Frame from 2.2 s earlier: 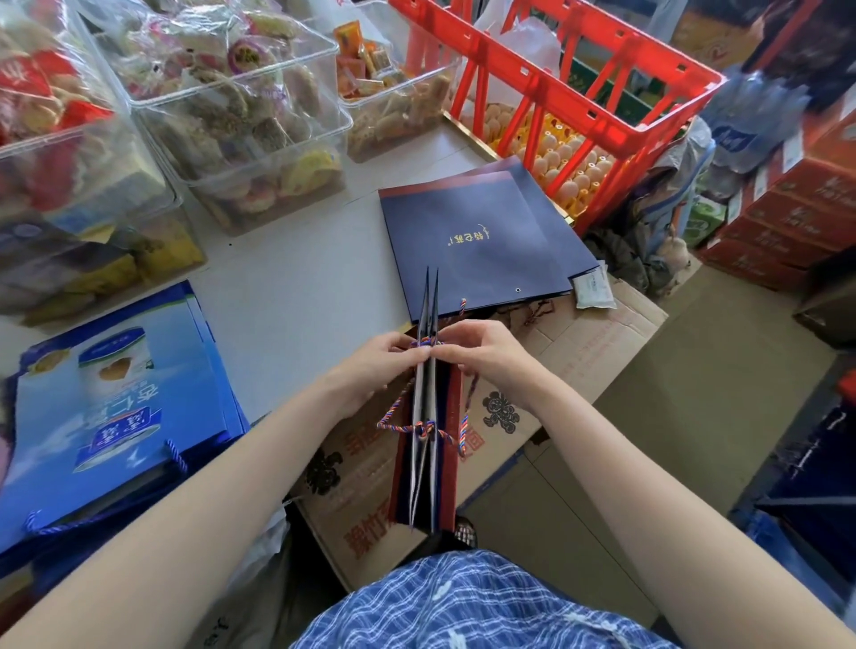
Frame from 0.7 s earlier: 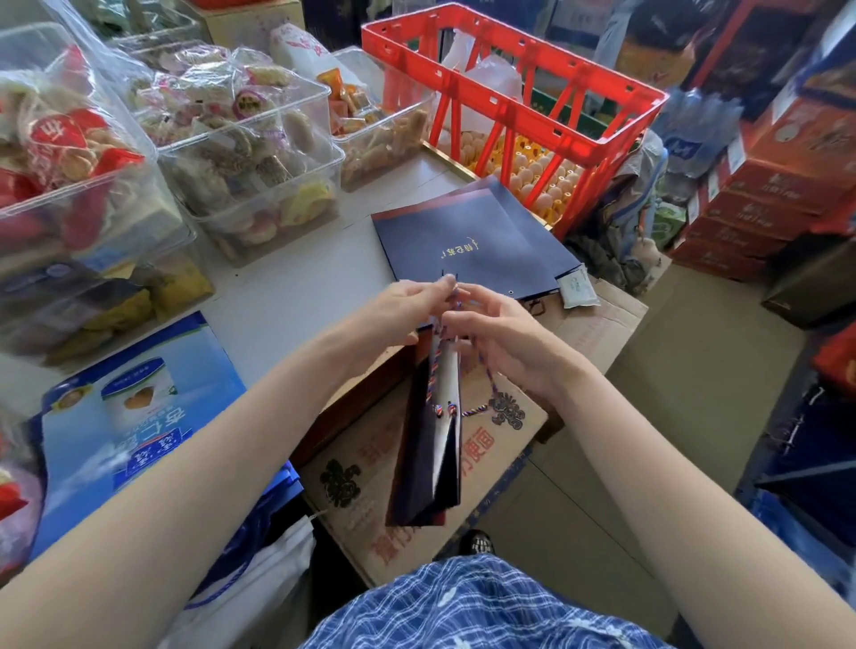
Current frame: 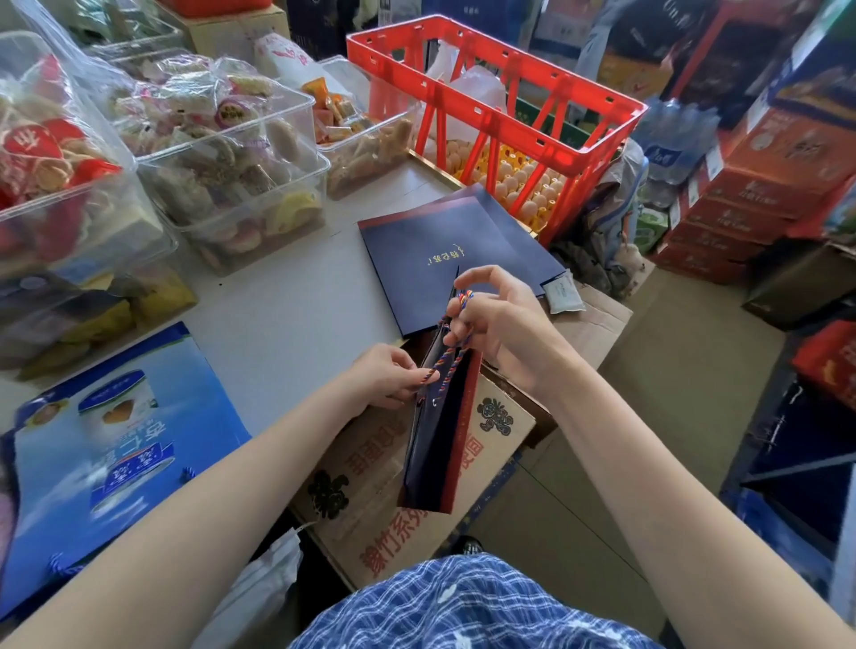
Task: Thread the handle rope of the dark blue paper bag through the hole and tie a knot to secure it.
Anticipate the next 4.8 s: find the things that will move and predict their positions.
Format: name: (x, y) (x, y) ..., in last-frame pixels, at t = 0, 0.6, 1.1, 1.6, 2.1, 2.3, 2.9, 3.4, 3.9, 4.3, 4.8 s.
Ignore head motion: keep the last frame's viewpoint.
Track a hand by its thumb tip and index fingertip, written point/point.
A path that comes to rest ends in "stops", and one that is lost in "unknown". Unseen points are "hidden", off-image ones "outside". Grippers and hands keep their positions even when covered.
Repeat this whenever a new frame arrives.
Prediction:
dark blue paper bag with rope handles: (439, 412) (383, 390) (329, 182) (315, 335) (313, 335) (305, 337) (321, 331) (308, 332) stops
dark blue paper bag with rope handles: (441, 258) (441, 258) (441, 258) (441, 258) (441, 258) (441, 258) (454, 256) (457, 255) (453, 257) (464, 266) (481, 277)
left hand: (440, 373)/(420, 378) (378, 379)/(371, 357) (256, 189)/(275, 142) (310, 401)/(284, 385) (331, 408)/(297, 392) (334, 406)/(297, 390) (420, 365)/(406, 342) (435, 357)/(419, 338) (423, 376)/(411, 354) (406, 386)/(406, 364) (518, 335)/(502, 316)
right hand: (462, 322)/(451, 292) (434, 316)/(421, 302) (376, 153)/(364, 135) (385, 355)/(405, 319) (378, 379)/(402, 343) (377, 374)/(401, 345) (463, 320)/(457, 307) (449, 323)/(447, 317) (438, 321)/(443, 332) (494, 311)/(493, 313) (538, 321)/(529, 331)

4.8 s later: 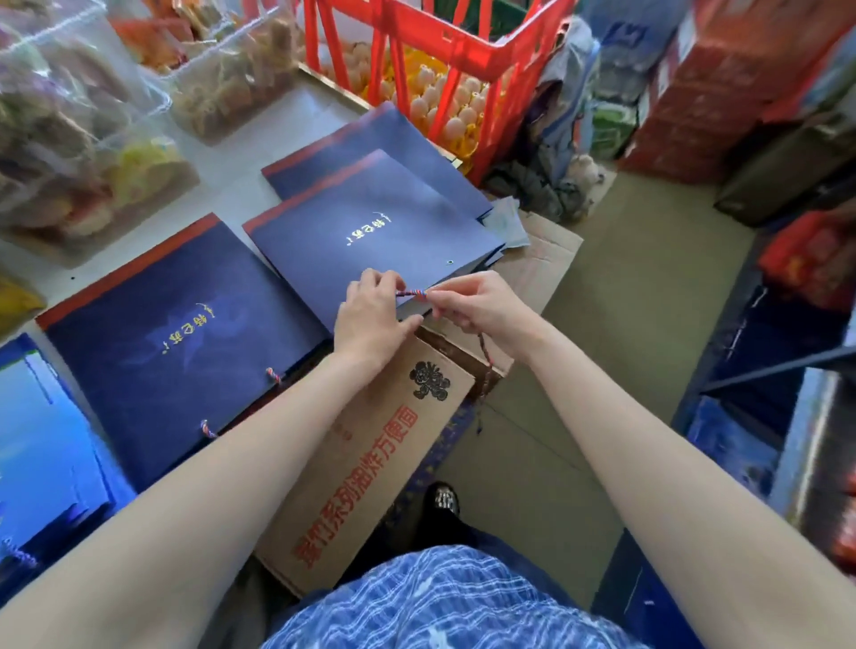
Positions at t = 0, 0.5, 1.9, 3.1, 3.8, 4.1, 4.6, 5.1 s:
dark blue paper bag with rope handles: (368, 238) (387, 243) (577, 240) (364, 376) (391, 388) (385, 383) (349, 367) (361, 371)
left hand: (417, 308)/(398, 285) (411, 330)/(397, 310) (508, 148)/(551, 70) (339, 249)/(346, 272) (354, 232)/(357, 246) (350, 234)/(351, 247) (348, 236)/(348, 233) (351, 245)/(363, 254)
right hand: (430, 294)/(424, 305) (515, 235)/(501, 232) (601, 118)/(583, 124) (463, 164)/(501, 168) (380, 248)/(391, 236) (373, 236)/(383, 224) (365, 241)/(380, 232) (366, 263)/(381, 242)

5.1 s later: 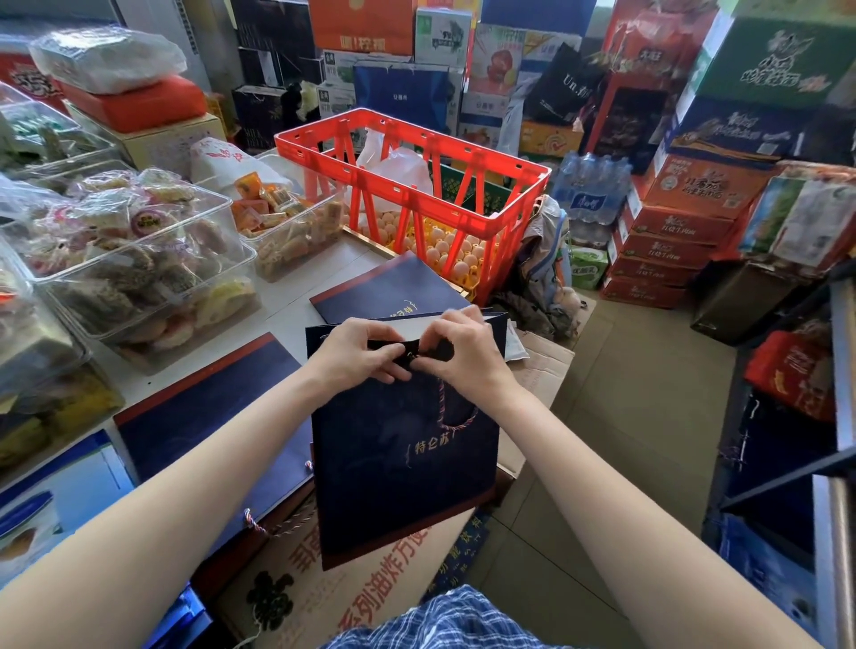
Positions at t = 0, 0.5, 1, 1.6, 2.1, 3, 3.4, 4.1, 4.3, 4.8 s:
dark blue paper bag with rope handles: (405, 442) (405, 441) (405, 456) (436, 463) (424, 441) (468, 424) (414, 451) (344, 444) (347, 438) (343, 420)
left hand: (401, 348)/(410, 353) (414, 362)/(424, 364) (412, 383)/(426, 382) (411, 403)/(421, 397) (379, 383)/(388, 382) (341, 376)/(353, 369) (433, 385)/(445, 379) (336, 400)/(336, 392) (320, 388)/(314, 390) (321, 367)/(316, 369)
right hand: (410, 361)/(421, 346) (418, 383)/(436, 377) (420, 403)/(412, 387) (423, 396)/(420, 400) (476, 327)/(471, 329) (503, 363)/(511, 376) (434, 393)/(433, 398) (372, 405)/(372, 385) (399, 364)/(392, 364) (423, 238)/(399, 233)

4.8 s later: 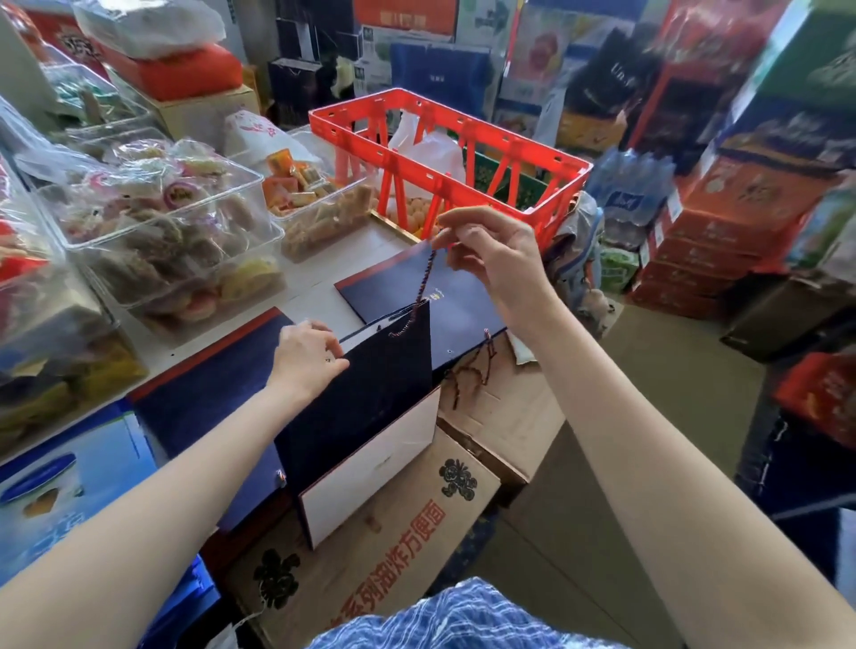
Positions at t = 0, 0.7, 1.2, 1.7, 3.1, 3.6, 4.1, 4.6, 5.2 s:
dark blue paper bag with rope handles: (364, 415) (385, 420) (415, 484) (397, 485) (399, 474) (409, 423) (420, 427) stops
left hand: (344, 357)/(338, 359) (362, 370)/(359, 375) (383, 427)/(384, 421) (362, 409)/(360, 414) (369, 418)/(371, 421) (395, 398)/(386, 413) (389, 391)/(389, 403) (394, 378)/(390, 388) (374, 389)/(384, 384)
right hand: (462, 233)/(439, 227) (437, 334)/(413, 335) (425, 408)/(428, 416) (399, 416)/(401, 424) (385, 425)/(389, 395) (387, 437)/(400, 426) (391, 427)/(407, 424) (385, 393)/(388, 392) (400, 376)/(403, 379)

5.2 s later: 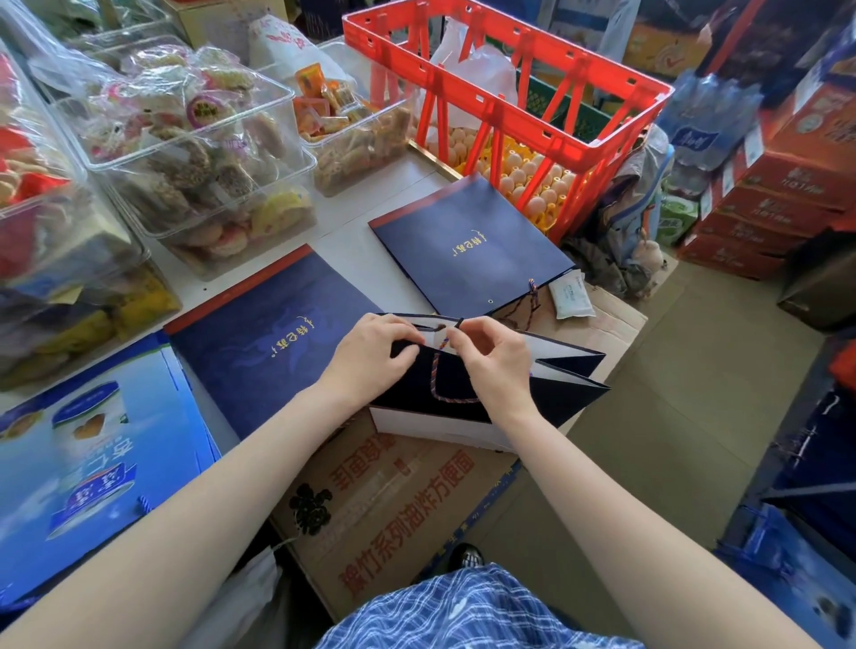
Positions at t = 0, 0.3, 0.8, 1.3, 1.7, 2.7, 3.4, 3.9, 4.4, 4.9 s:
left hand: (416, 340)/(426, 335) (439, 322)/(433, 349) (442, 340)/(436, 342) (444, 343)/(442, 345) (436, 333)/(434, 334) (434, 341)/(436, 343) (439, 337)/(440, 339) (428, 329)/(424, 331) (448, 347)/(448, 359) (431, 359)/(420, 368)
right hand: (446, 327)/(449, 331) (443, 336)/(445, 335) (445, 349)/(448, 347) (448, 339)/(446, 327) (444, 338)/(439, 333) (443, 337)/(433, 340) (430, 349)/(437, 332) (457, 334)/(444, 328) (457, 340)/(450, 330) (462, 336)/(455, 327)

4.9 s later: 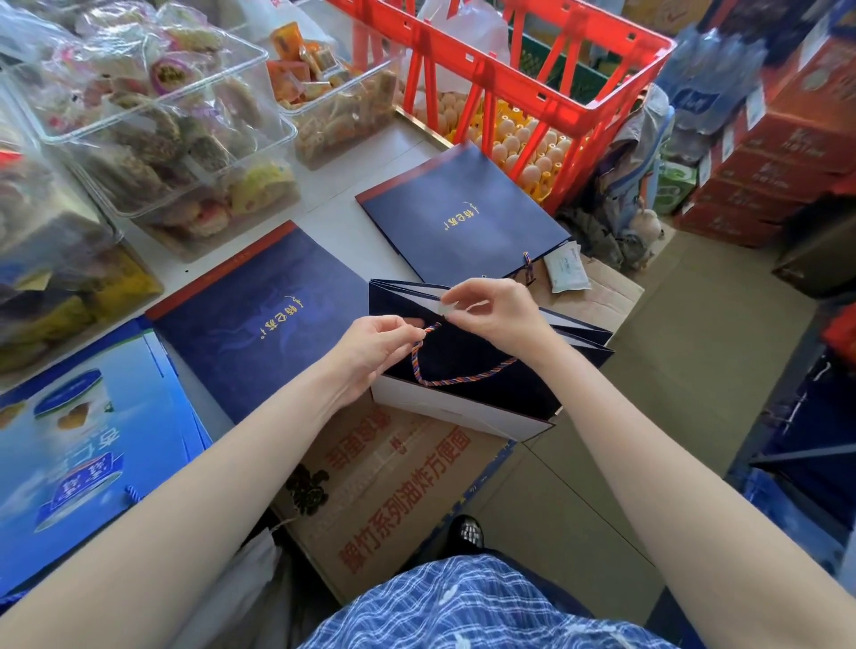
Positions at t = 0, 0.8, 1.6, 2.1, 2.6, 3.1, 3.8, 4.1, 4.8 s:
dark blue paper bag with rope handles: (475, 364) (466, 370) (464, 369) (468, 367) (464, 367) (464, 352) (461, 365) (461, 358) (455, 347)
left hand: (422, 338)/(410, 348) (416, 317)/(414, 315) (430, 328)/(430, 334) (444, 319)/(427, 324) (430, 322)/(421, 320) (407, 288)/(405, 303) (448, 313)/(423, 319) (434, 308)/(416, 310) (412, 304)/(408, 299)
right hand: (454, 314)/(446, 305) (451, 341)/(449, 334) (438, 317)/(440, 315) (436, 328)/(440, 323) (432, 326)/(436, 323) (439, 335)/(440, 331) (427, 302)/(425, 295) (433, 323)/(431, 316) (431, 307)/(417, 306)

